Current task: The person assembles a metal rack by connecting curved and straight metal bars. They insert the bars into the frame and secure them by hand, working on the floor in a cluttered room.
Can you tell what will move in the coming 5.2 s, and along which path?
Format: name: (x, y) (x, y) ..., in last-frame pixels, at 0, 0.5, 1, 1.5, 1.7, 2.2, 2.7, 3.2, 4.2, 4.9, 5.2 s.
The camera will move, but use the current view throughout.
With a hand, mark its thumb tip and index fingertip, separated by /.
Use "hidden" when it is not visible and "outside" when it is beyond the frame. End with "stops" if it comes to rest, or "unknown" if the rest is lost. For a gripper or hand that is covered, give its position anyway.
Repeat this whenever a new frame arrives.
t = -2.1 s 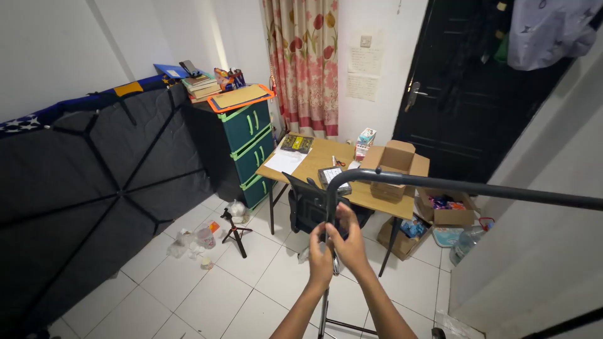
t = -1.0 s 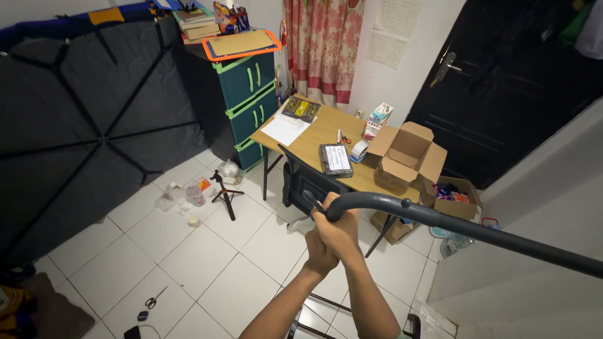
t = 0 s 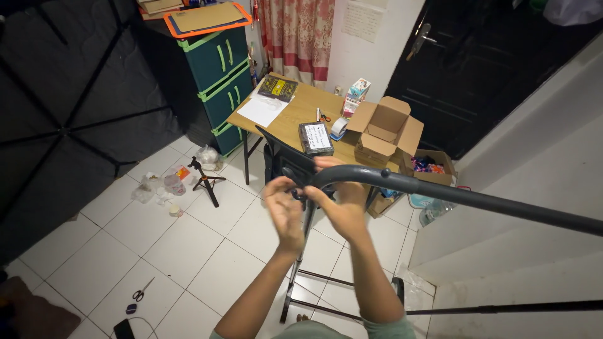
straight black metal bar: (514, 207) (566, 204) outside (561, 230) (547, 231) (569, 220) (547, 211) (559, 227) (439, 183) (422, 187) (413, 180)
curved dark gray corner connector with hook: (332, 174) (330, 163) (328, 170) (322, 188) (319, 186) (251, 145) (316, 179) (339, 181) stops
left hand: (295, 202)/(284, 181) (356, 196)/(361, 171) (389, 189)/(397, 160) (404, 203)/(387, 190) (397, 201)/(383, 190) (382, 207)/(351, 188) (402, 221)/(382, 197) (412, 271)/(415, 261) outside outside outside
right hand: (307, 190)/(318, 165) (418, 207)/(429, 190) (394, 189)/(402, 171) (395, 209)/(405, 196) (391, 213)/(405, 201) (426, 193)/(443, 183) (421, 189)/(423, 158) (465, 210)/(482, 176) outside outside outside

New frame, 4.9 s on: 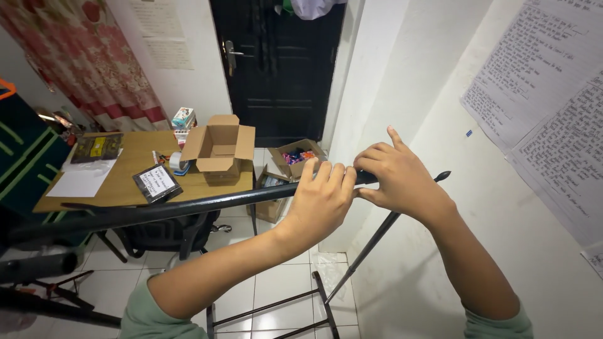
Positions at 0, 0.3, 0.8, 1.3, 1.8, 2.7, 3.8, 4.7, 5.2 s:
straight black metal bar: (203, 204) (191, 200) (190, 204) (194, 209) (201, 203) (206, 195) (202, 197) (208, 196) (209, 202)
left hand: (351, 190)/(346, 170) (342, 189)/(348, 175) (358, 187)/(350, 176) (364, 194)/(342, 188) (357, 192)/(340, 187) (364, 186)/(349, 175) (356, 187)/(350, 169) (365, 184)/(346, 182) (368, 191)/(347, 187)
right hand: (359, 195)/(358, 171) (365, 184)/(361, 170) (366, 187)/(370, 180) (359, 193)/(373, 182) (364, 190)/(376, 180) (375, 162)/(388, 168) (433, 167)/(415, 174) (424, 156)/(421, 176) (423, 156)/(421, 176)

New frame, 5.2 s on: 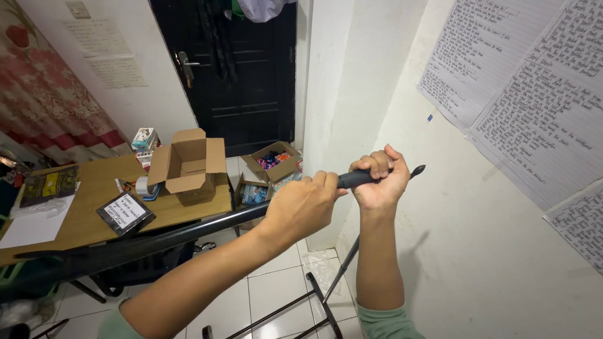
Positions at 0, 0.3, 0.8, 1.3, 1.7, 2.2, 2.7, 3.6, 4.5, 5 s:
straight black metal bar: (179, 234) (179, 234) (219, 245) (274, 261) (277, 275) (278, 304) outside outside outside (285, 338)
left hand: (342, 192)/(322, 192) (343, 190)/(329, 188) (340, 210)/(319, 193) (246, 195)/(252, 204) (246, 222)/(250, 229) (292, 326)/(292, 317) outside outside outside outside
right hand: (390, 149)/(391, 168) (389, 150)/(392, 168) (397, 150)/(394, 168) (299, 271)/(285, 234) (279, 296)/(297, 307) (291, 335)/(289, 331) outside (296, 336)/(289, 330) (295, 336)/(291, 332) (292, 331)/(288, 329)

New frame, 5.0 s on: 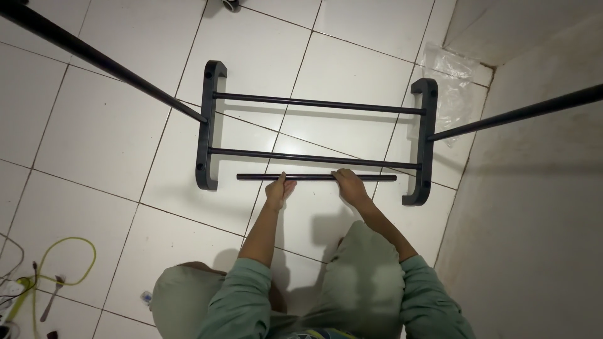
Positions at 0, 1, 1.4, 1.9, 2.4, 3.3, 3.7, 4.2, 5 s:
straight black metal bar: (316, 177) (311, 167) (309, 167) (312, 164) (313, 163) (301, 162) stops
left hand: (284, 171)/(290, 179) (278, 163)/(286, 171) (279, 162)/(284, 170) (279, 165)/(283, 169) (279, 167)/(282, 170) (276, 176)/(278, 178) (227, 207)/(240, 202) outside unknown
right hand: (334, 178)/(329, 170) (332, 169)/(325, 159) (331, 164)/(326, 159) (333, 166)/(327, 156) (333, 166)/(327, 155) (313, 186)/(309, 170) (295, 253)/(289, 223) outside unknown

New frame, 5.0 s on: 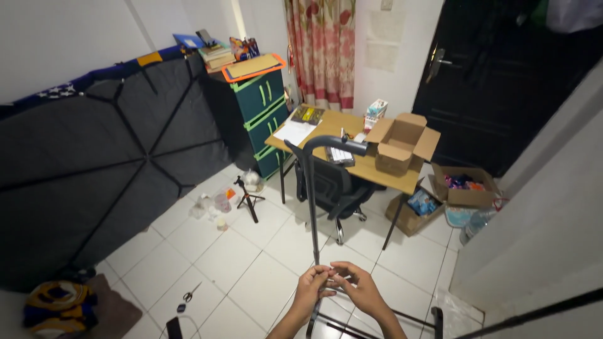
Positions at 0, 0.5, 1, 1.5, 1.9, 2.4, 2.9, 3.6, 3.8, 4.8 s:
curved dark gray corner connector with hook: (316, 143) (316, 143) (329, 146) (317, 125) (320, 122) (311, 142) (311, 136) (334, 136) (338, 137) (319, 114)
left hand: (324, 272)/(330, 270) (323, 197)/(307, 187) (335, 194)/(332, 197) (330, 186)/(331, 185) (328, 176)/(333, 169) (341, 184)/(338, 184) (330, 185)/(340, 178) (340, 177)/(340, 177) (342, 183)/(340, 184) (338, 182)/(335, 183)
right hand: (335, 277)/(331, 265) (327, 190)/(337, 165) (304, 153)/(308, 168) (320, 172)/(311, 176) (297, 174)/(323, 153) (337, 177)/(331, 173) (310, 171)/(351, 148) (315, 173)/(310, 162) (324, 162)/(328, 154) (332, 179)/(322, 151)

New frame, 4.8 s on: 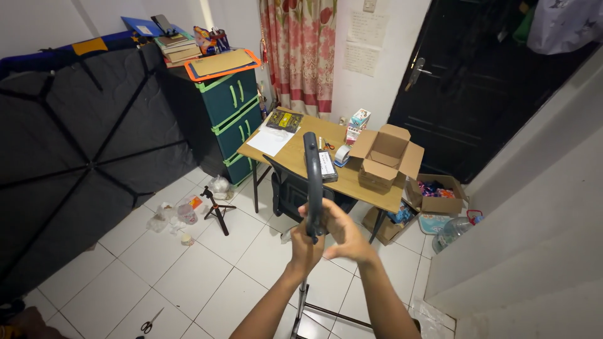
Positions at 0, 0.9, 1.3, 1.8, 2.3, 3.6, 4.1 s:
curved dark gray corner connector with hook: (315, 184) (300, 191) (323, 225) (337, 211) (336, 193) (312, 185) (303, 207)
left hand: (325, 228)/(321, 229) (327, 228)/(323, 214) (329, 233)/(329, 226) (325, 235)/(324, 230) (321, 237)/(324, 232) (312, 235)/(323, 233) (321, 237)/(324, 232)
right hand: (326, 251)/(310, 202) (307, 223)/(315, 201) (300, 214)/(315, 205) (304, 220)/(316, 204) (324, 219)/(307, 207) (305, 232)/(321, 201) (331, 211)/(326, 200)

